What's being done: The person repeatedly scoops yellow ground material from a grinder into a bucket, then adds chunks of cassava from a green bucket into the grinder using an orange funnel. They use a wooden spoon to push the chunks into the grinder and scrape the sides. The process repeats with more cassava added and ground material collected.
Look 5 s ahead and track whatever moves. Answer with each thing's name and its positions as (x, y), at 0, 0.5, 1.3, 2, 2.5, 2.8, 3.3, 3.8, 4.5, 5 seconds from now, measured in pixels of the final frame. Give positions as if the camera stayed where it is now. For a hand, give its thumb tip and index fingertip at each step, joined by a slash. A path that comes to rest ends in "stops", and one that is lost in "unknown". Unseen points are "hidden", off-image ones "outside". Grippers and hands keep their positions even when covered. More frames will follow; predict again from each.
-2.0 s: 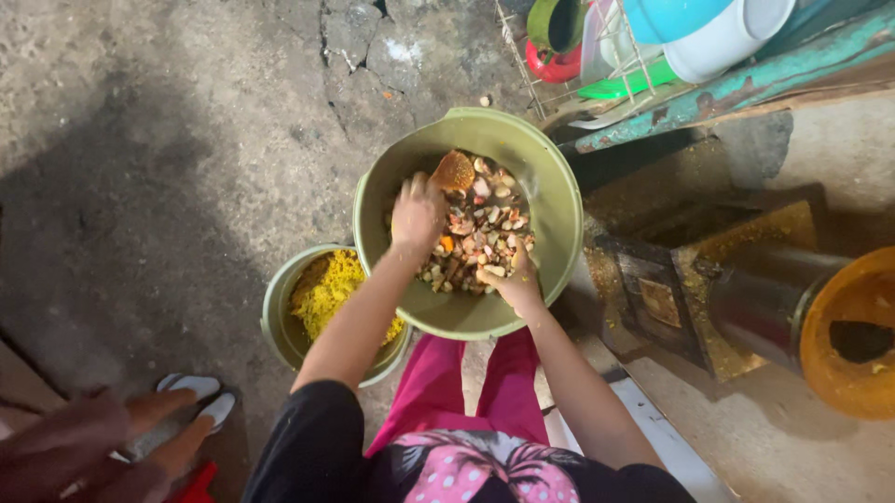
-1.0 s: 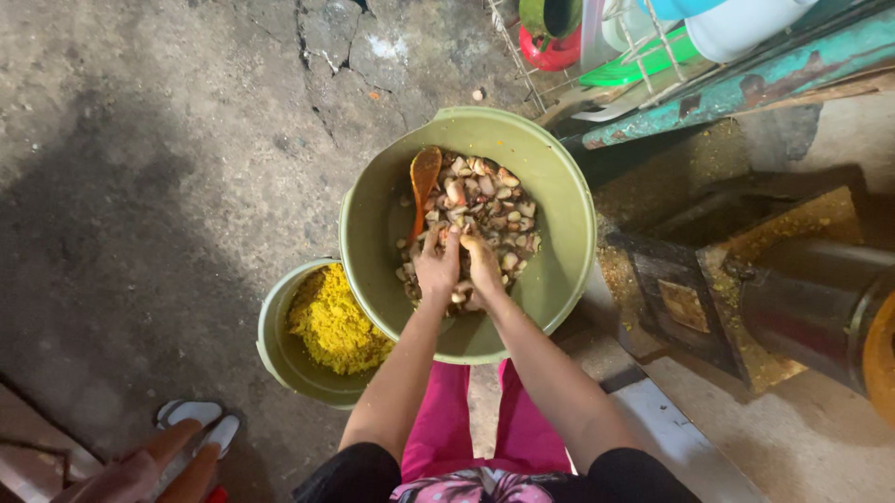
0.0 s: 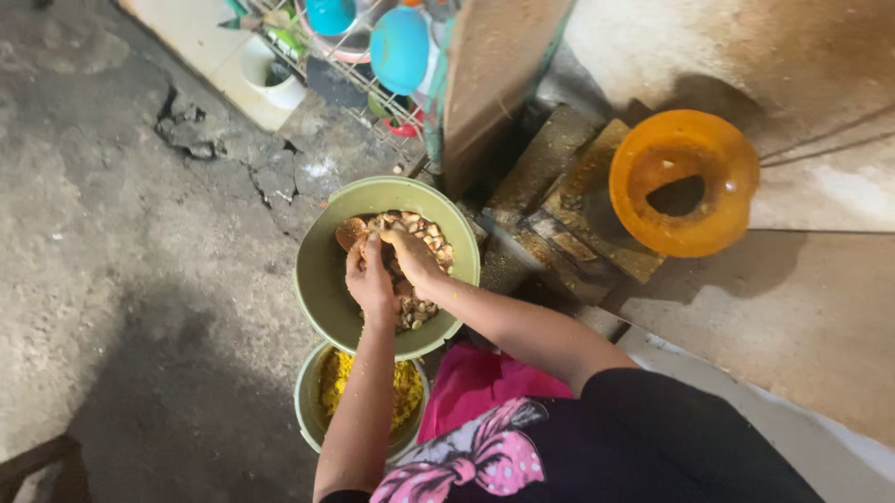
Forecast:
handful of cassava chunks: (387, 256) (530, 173) (678, 137) (657, 154) (653, 168) (652, 162) (648, 161) (633, 155) (641, 158) (658, 167)
left hand: (372, 238)/(372, 235) (525, 152)/(519, 148) (685, 124)/(663, 110) (657, 117)/(658, 108) (648, 229)/(640, 137) (640, 208)/(634, 135) (658, 179)/(631, 126) (625, 173)/(621, 152) stops
right hand: (386, 232)/(381, 241) (546, 148)/(523, 160) (699, 131)/(683, 118) (662, 137)/(666, 114) (659, 140)/(649, 128) (661, 140)/(654, 124) (645, 137)/(646, 115) (636, 167)/(646, 126) (659, 161)/(654, 139) (686, 183)/(692, 157)

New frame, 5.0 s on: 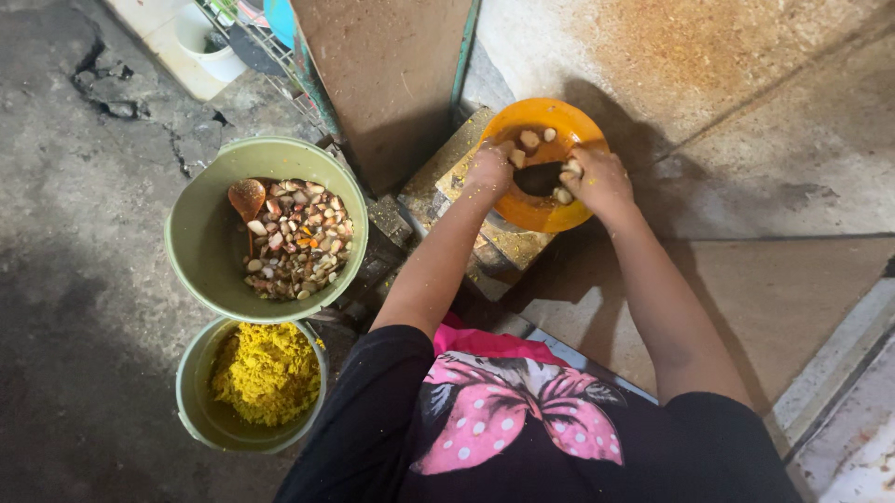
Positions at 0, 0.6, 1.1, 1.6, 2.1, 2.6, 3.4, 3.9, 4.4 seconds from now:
left hand: (510, 162)/(514, 150) (520, 183)/(522, 156) (521, 188)/(524, 155) (519, 194)/(527, 157) (518, 199)/(522, 186) (526, 194)/(529, 175) (362, 184)/(364, 177) (516, 227)/(530, 214) (514, 224)/(527, 216)
right hand: (565, 177)/(571, 154) (550, 204)/(561, 175) (550, 212)/(559, 177) (539, 205)/(549, 176) (542, 210)/(549, 181) (547, 200)/(550, 181) (537, 177)/(550, 160) (528, 155)/(519, 144) (547, 196)/(563, 168)

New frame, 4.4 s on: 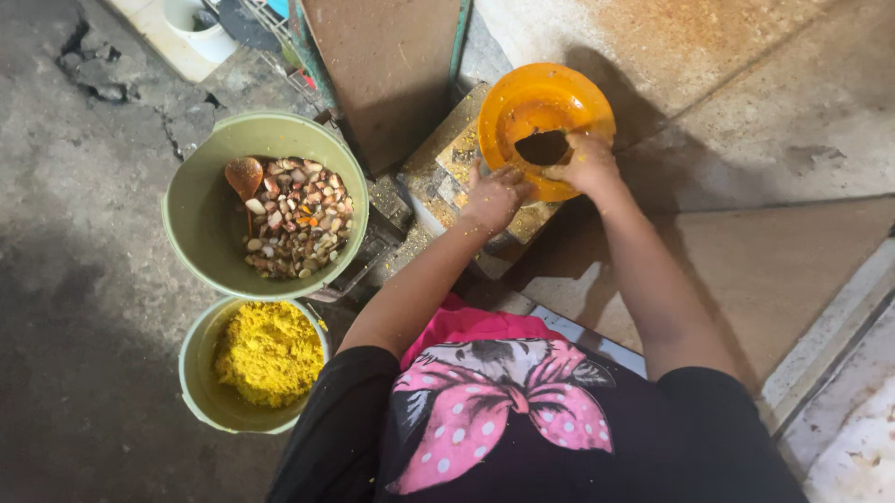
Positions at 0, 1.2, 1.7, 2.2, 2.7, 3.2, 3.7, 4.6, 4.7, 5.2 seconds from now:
handful of cassava chunks: hidden hidden (304, 242) (289, 226) (212, 185) (174, 175) (198, 188) (234, 201) (240, 195) (451, 113)
left hand: (516, 197)/(529, 190) (283, 239)/(305, 252) (270, 226)/(309, 223) (251, 213)/(275, 207) (161, 159)/(189, 156) (112, 140)/(150, 143) (144, 154)/(180, 147) (188, 171)/(224, 165) (199, 171)/(233, 165) (431, 75)/(445, 76)
right hand: (549, 170)/(565, 140) (321, 191)/(337, 180) (284, 218)/(307, 223) (290, 206)/(294, 211) (204, 158)/(218, 155) (142, 145)/(162, 140) (180, 162)/(193, 158) (215, 183)/(227, 181) (235, 177)/(244, 177) (467, 92)/(461, 88)

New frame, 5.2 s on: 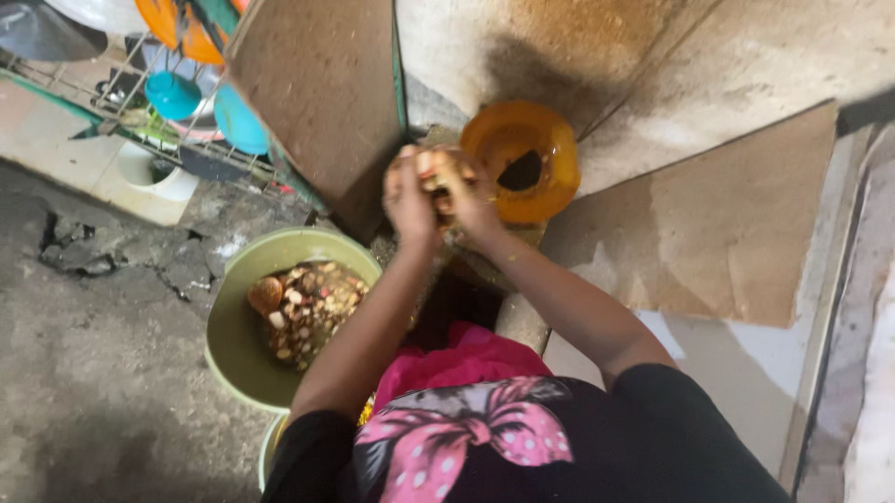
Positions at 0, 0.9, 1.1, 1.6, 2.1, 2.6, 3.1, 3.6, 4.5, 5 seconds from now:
handful of cassava chunks: (435, 180) (512, 135) (509, 138) (506, 137) (510, 140) (512, 147) (508, 146) (514, 143) (506, 146) (510, 151)
left hand: (407, 157)/(416, 152) (499, 120)/(495, 105) (497, 122)/(495, 113) (503, 123)/(491, 111) (516, 143)/(490, 114) (508, 200)/(497, 121) (494, 193)/(487, 131) (493, 178)/(484, 124) (498, 178)/(489, 132) (501, 174)/(489, 134)
right hand: (444, 160)/(434, 156) (518, 122)/(507, 109) (519, 119)/(509, 108) (513, 119)/(509, 112) (514, 118)/(520, 110) (518, 128)/(529, 119) (517, 132)/(527, 116) (540, 145)/(551, 106) (528, 177)/(529, 143) (536, 203)/(535, 156)

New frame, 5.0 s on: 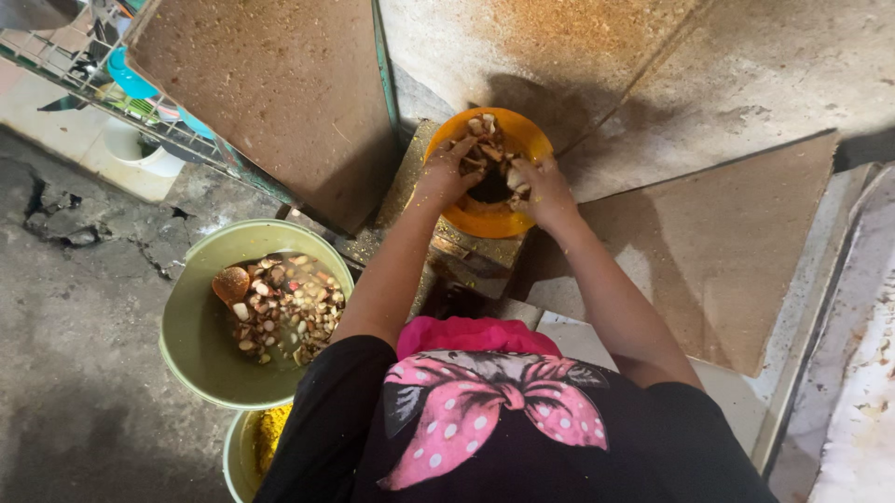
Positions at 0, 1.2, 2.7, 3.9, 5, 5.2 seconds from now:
left hand: (481, 178)/(472, 135) (469, 195)/(470, 156) (496, 202)/(463, 154) stops
right hand: (515, 212)/(518, 163) (506, 198)/(505, 156) (506, 196)/(507, 153) (506, 193)/(513, 165) (518, 192)/(516, 169) (509, 186)/(513, 169)

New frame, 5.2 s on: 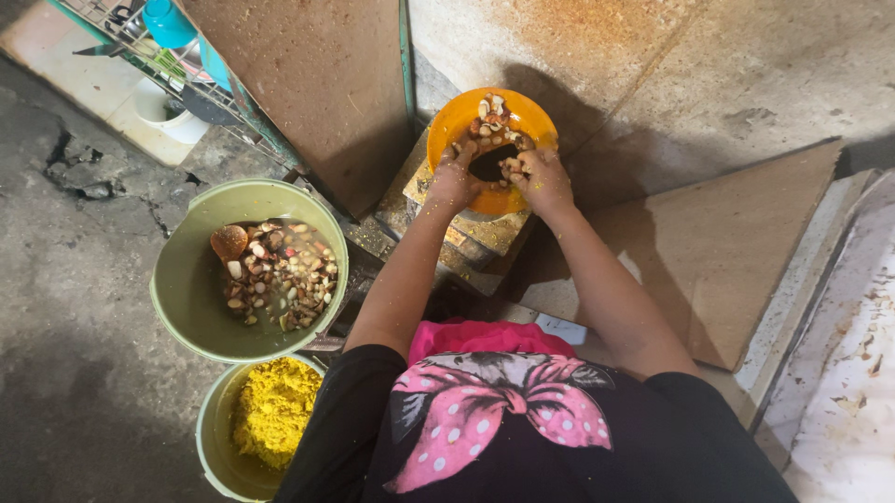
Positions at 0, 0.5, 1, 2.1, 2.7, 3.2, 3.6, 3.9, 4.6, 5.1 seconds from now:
handful of cassava chunks: (495, 134) (495, 131) (495, 130) (496, 132) (488, 123) (476, 147) (507, 181) hidden hidden hidden
left hand: (494, 189)/(473, 139) (497, 191)/(474, 141) (493, 188)/(475, 137) (489, 188)/(462, 132) (498, 193)/(465, 128) (470, 166)/(465, 147) (485, 166)/(485, 156) (441, 163)/(439, 145) (250, 271)/(237, 273) (292, 287)/(275, 272)
right hand: (513, 175)/(518, 158) (523, 180)/(520, 159) (523, 182)/(521, 162) (524, 182)/(520, 145) (483, 127)/(513, 96) (468, 144)/(468, 133) (517, 125)/(509, 117) (486, 172)/(483, 155) (559, 193)/(559, 181) (397, 251)/(401, 232)

